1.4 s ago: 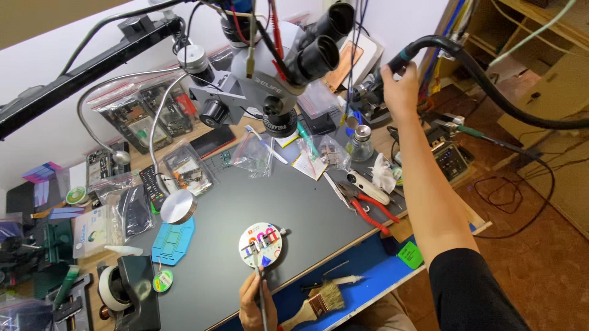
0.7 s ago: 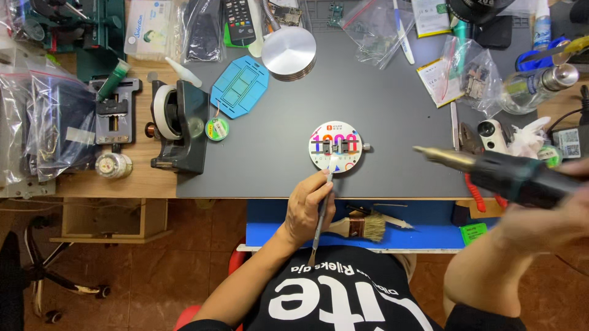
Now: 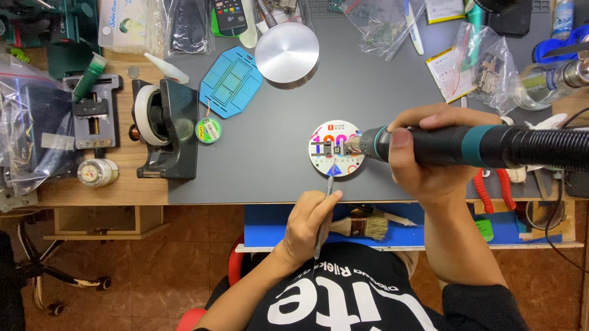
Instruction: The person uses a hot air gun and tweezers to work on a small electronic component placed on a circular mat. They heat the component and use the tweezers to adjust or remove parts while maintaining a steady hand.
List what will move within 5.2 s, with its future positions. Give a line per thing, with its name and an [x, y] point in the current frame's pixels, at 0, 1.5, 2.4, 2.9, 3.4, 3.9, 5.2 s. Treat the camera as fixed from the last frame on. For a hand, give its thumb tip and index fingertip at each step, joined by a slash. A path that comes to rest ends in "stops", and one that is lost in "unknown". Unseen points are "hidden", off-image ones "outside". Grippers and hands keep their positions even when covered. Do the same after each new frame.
black hot air gun with teal rings: [437, 146] [437, 142] [433, 144] [426, 146] [416, 143] [411, 142] [416, 144]
thin metal scraper tool with flat ends: [324, 221] [341, 210] [344, 209] [340, 211] stops
left hand: [328, 205]/[336, 193] [342, 193]/[353, 187] [343, 191]/[355, 182] [341, 195]/[353, 191] stops
right hand: [399, 126]/[440, 118] [398, 128]/[437, 118] [394, 130]/[430, 119] [389, 132]/[425, 122] [371, 128]/[403, 124] [371, 126]/[402, 121] [375, 127]/[406, 125]

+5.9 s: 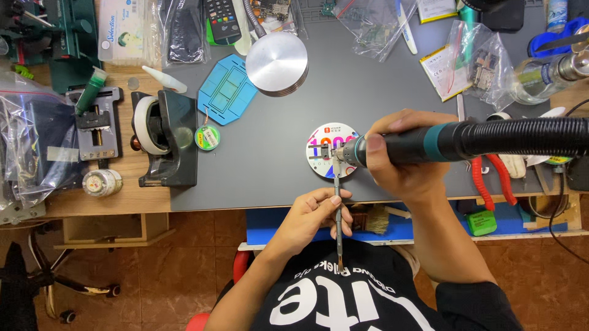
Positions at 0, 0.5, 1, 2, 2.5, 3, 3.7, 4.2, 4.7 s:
right hand: [362, 133]/[396, 129] [364, 132]/[395, 129] [365, 129]/[397, 128] [369, 130]/[402, 128] [371, 130]/[404, 128] [374, 132]/[413, 129] [371, 134]/[407, 128] [364, 138]/[399, 134] [369, 136]/[403, 134]

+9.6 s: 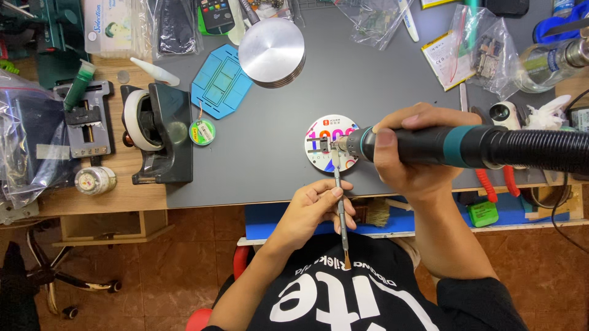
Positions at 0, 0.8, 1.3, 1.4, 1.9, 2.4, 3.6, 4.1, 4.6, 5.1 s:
right hand: [372, 128]/[413, 124] [368, 130]/[409, 125] [372, 129]/[411, 124] [371, 130]/[410, 123] [390, 127]/[427, 120] [381, 125]/[418, 117] stops

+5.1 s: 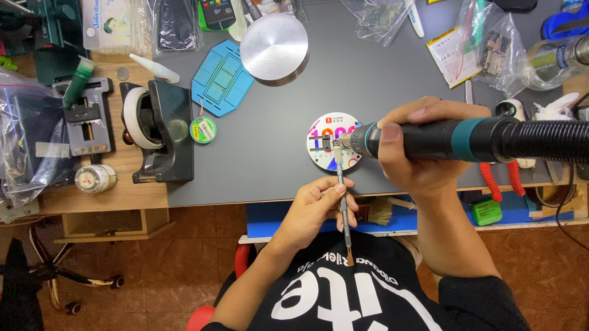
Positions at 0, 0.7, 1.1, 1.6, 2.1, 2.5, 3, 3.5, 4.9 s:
black hot air gun with teal rings: [428, 140] [426, 141] [428, 142] [428, 142] [430, 142] [438, 147] [442, 146] [438, 144] [416, 137]
thin metal scraper tool with flat ends: [343, 205] [343, 204] [343, 205] [343, 207] [342, 206] [340, 204] [293, 195] [306, 197] [342, 213]
left hand: [344, 186]/[354, 187] [344, 185]/[353, 186] [344, 185]/[353, 187] [343, 185]/[353, 188] [343, 185]/[353, 187] [340, 188]/[350, 188] [292, 185]/[303, 171] [306, 185]/[315, 168] [343, 197]/[355, 191]
right hand: [390, 121]/[428, 114] [388, 122]/[426, 114] [390, 122]/[428, 114] [390, 123]/[429, 116] [392, 123]/[431, 116] [403, 124]/[440, 120] [405, 122]/[444, 116] [399, 121]/[438, 115] [377, 121]/[415, 112]

